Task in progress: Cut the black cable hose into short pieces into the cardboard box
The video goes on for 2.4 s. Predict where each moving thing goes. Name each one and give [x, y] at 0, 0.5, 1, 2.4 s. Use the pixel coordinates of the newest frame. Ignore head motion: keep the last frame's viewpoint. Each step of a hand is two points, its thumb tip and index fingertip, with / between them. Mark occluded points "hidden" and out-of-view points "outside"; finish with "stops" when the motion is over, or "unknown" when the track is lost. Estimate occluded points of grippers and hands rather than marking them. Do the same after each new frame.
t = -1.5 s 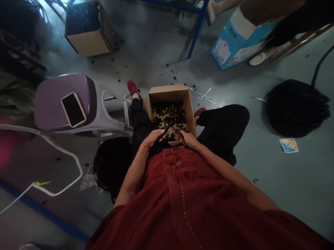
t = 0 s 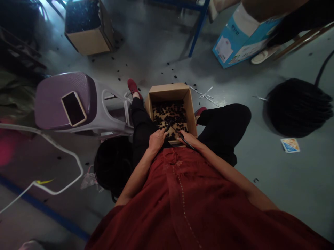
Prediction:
black cable hose: [165, 131] [164, 129] [164, 130] [176, 135]
black-handled scissors: [181, 138] [180, 135] [179, 135] [193, 121]
left hand: [167, 133]/[166, 132] [165, 134]/[163, 132] [164, 133]/[163, 132] [168, 142]/[169, 137]
right hand: [178, 139]/[178, 134] [180, 139]/[178, 136] [179, 138]/[179, 136] [185, 128]/[187, 123]

